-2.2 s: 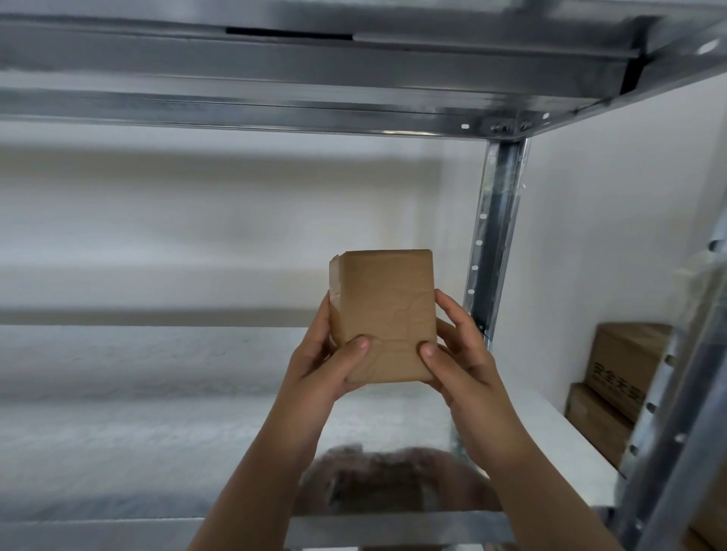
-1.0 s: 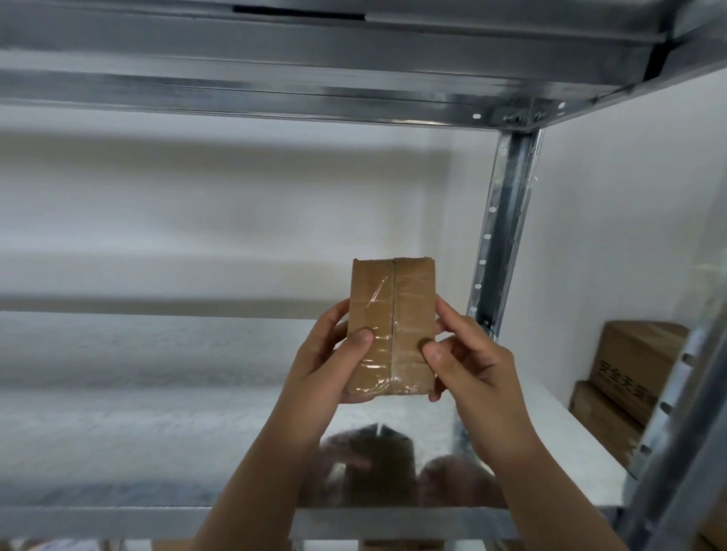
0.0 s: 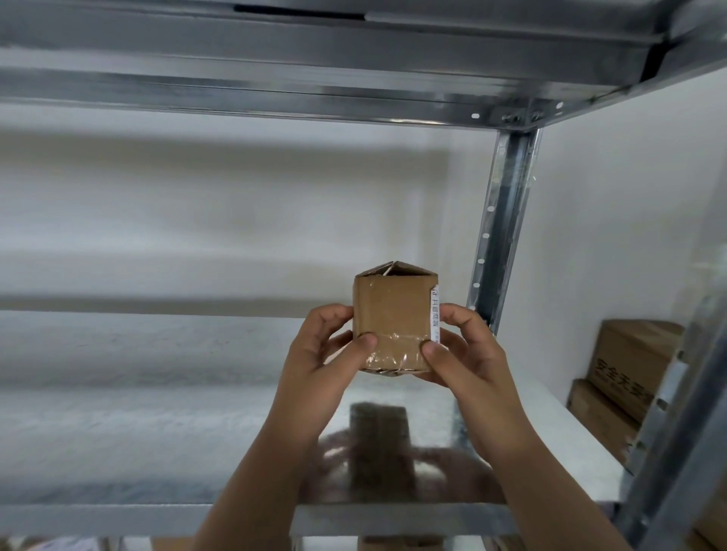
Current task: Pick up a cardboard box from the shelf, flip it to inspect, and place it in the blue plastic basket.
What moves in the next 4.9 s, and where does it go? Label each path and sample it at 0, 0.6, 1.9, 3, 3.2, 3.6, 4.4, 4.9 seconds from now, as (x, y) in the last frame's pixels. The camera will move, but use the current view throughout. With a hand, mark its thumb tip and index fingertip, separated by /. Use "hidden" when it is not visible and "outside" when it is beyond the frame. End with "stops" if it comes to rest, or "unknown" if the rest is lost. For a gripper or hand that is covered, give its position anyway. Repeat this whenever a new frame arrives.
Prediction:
small cardboard box with clear tape: (395, 319) (385, 305) (392, 318) (403, 339) (404, 348) (396, 328) (395, 325) (398, 347)
left hand: (373, 336)/(361, 317) (366, 353)/(351, 300) (417, 385)/(364, 298) (398, 337)/(376, 294) (406, 374)/(370, 299) (377, 334)/(365, 297) (376, 337)/(351, 290) (399, 366)/(361, 296)
right hand: (429, 347)/(427, 308) (424, 335)/(417, 323) (398, 368)/(416, 313) (423, 348)/(426, 298) (412, 365)/(416, 302) (414, 338)/(433, 298) (412, 342)/(449, 283) (405, 356)/(418, 290)

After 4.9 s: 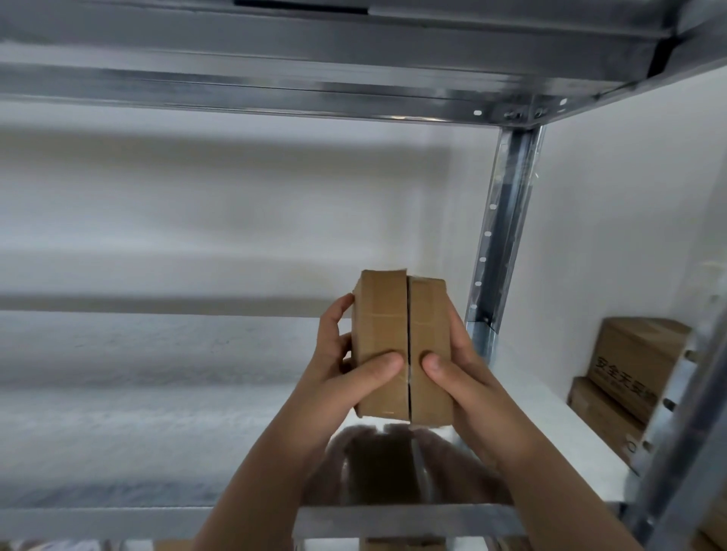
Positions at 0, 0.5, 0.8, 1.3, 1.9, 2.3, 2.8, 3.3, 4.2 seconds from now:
small cardboard box with clear tape: (402, 347) (392, 341) (383, 338) (411, 339) (394, 320) (399, 325) (410, 343) (404, 317) (379, 338)
left hand: (404, 366)/(364, 295) (371, 328)/(363, 303) (342, 307)/(371, 314) (407, 364)/(375, 296) (371, 330)/(363, 301) (360, 345)/(363, 327) (399, 372)/(374, 334) (415, 366)/(392, 303) (313, 339)/(285, 280)
right hand: (409, 356)/(421, 289) (435, 340)/(428, 291) (407, 361)/(423, 296) (417, 359)/(410, 319) (404, 384)/(424, 298) (444, 320)/(418, 329) (427, 363)/(422, 316) (447, 324)/(429, 312) (425, 330)/(402, 284)

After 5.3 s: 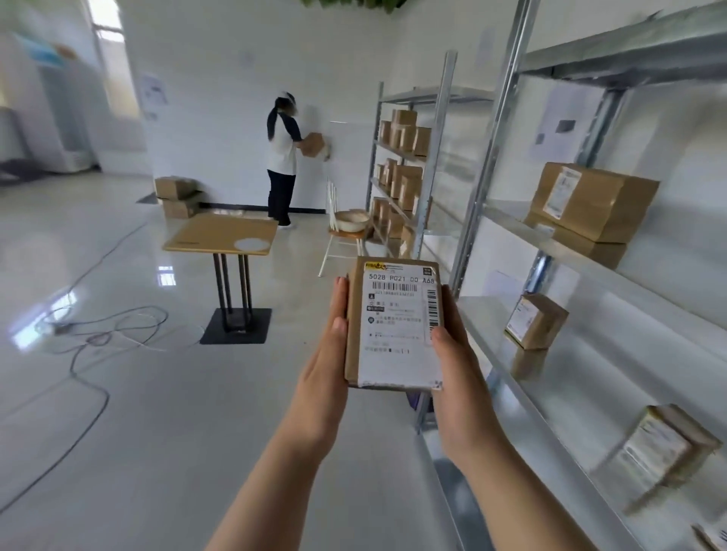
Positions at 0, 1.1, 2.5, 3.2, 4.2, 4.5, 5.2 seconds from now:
small cardboard box with clear tape: (394, 324) (368, 200) (455, 312) (456, 367) (450, 379) (450, 373) (454, 281)
left hand: (340, 314)/(339, 280) (355, 194)/(355, 187) (454, 308)/(457, 309) (447, 361)/(452, 364) (446, 359)/(449, 364) (447, 352)/(452, 357) (475, 265)/(480, 266)
right hand: (430, 329)/(432, 285) (374, 201)/(385, 195) (455, 317)/(461, 319) (453, 368)/(460, 375) (438, 376)/(454, 382) (439, 368)/(453, 376) (481, 275)/(489, 274)

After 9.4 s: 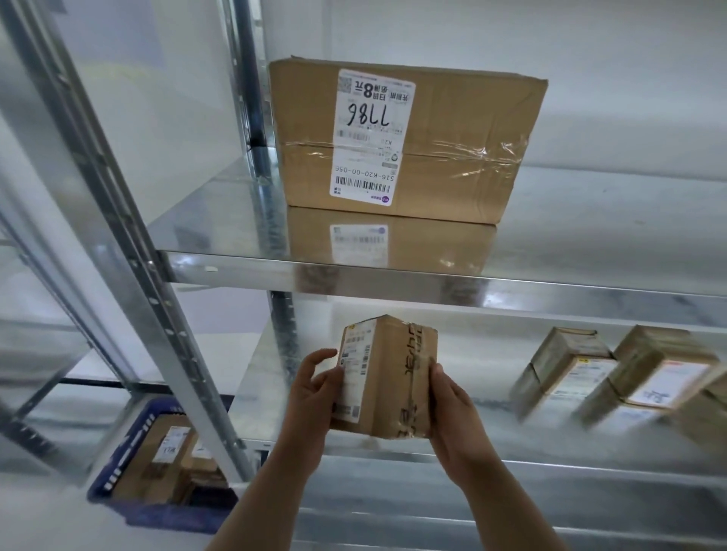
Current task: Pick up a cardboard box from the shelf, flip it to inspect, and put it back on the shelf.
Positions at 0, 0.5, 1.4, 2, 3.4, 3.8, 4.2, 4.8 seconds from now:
small cardboard box with black-printed tape: (384, 377) (393, 383) (393, 377) (386, 378) (390, 377) (395, 365) (402, 375) (386, 372)
left hand: (341, 369)/(345, 354) (383, 386)/(371, 344) (369, 368)/(370, 342) (346, 356)/(356, 344) (345, 379)/(361, 364) (353, 354)/(363, 362) (360, 355)/(368, 364) (341, 340)/(354, 349)
right hand: (441, 367)/(403, 360) (440, 374)/(413, 356) (447, 367)/(429, 341) (429, 374)/(404, 364) (435, 360)/(415, 364) (431, 370)/(422, 342) (443, 354)/(417, 341) (438, 353)/(421, 336)

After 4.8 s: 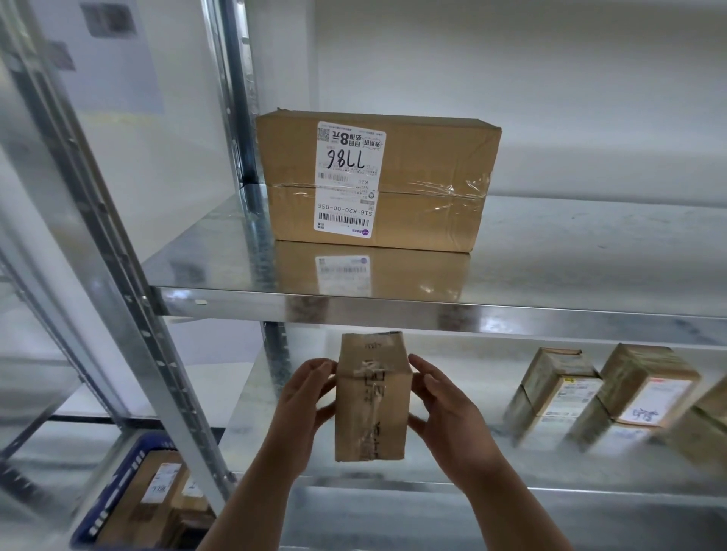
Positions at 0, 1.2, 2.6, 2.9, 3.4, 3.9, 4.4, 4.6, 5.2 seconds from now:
small cardboard box with black-printed tape: (373, 396) (383, 396) (393, 398) (394, 405) (385, 386) (390, 393) (390, 388) (392, 392) (392, 396)
left hand: (328, 366)/(341, 375) (340, 382)/(347, 398) (384, 383)/(370, 347) (389, 403)/(382, 361) (337, 374)/(349, 349) (380, 401)/(360, 359) (350, 380)/(351, 360) (383, 393)/(372, 358) (376, 389)/(381, 369)
right hand: (422, 376)/(406, 360) (397, 388)/(393, 371) (414, 387)/(404, 356) (408, 395)/(399, 361) (422, 383)/(412, 359) (410, 396)/(415, 350) (424, 384)/(412, 367) (408, 391)/(410, 353) (410, 384)/(396, 371)

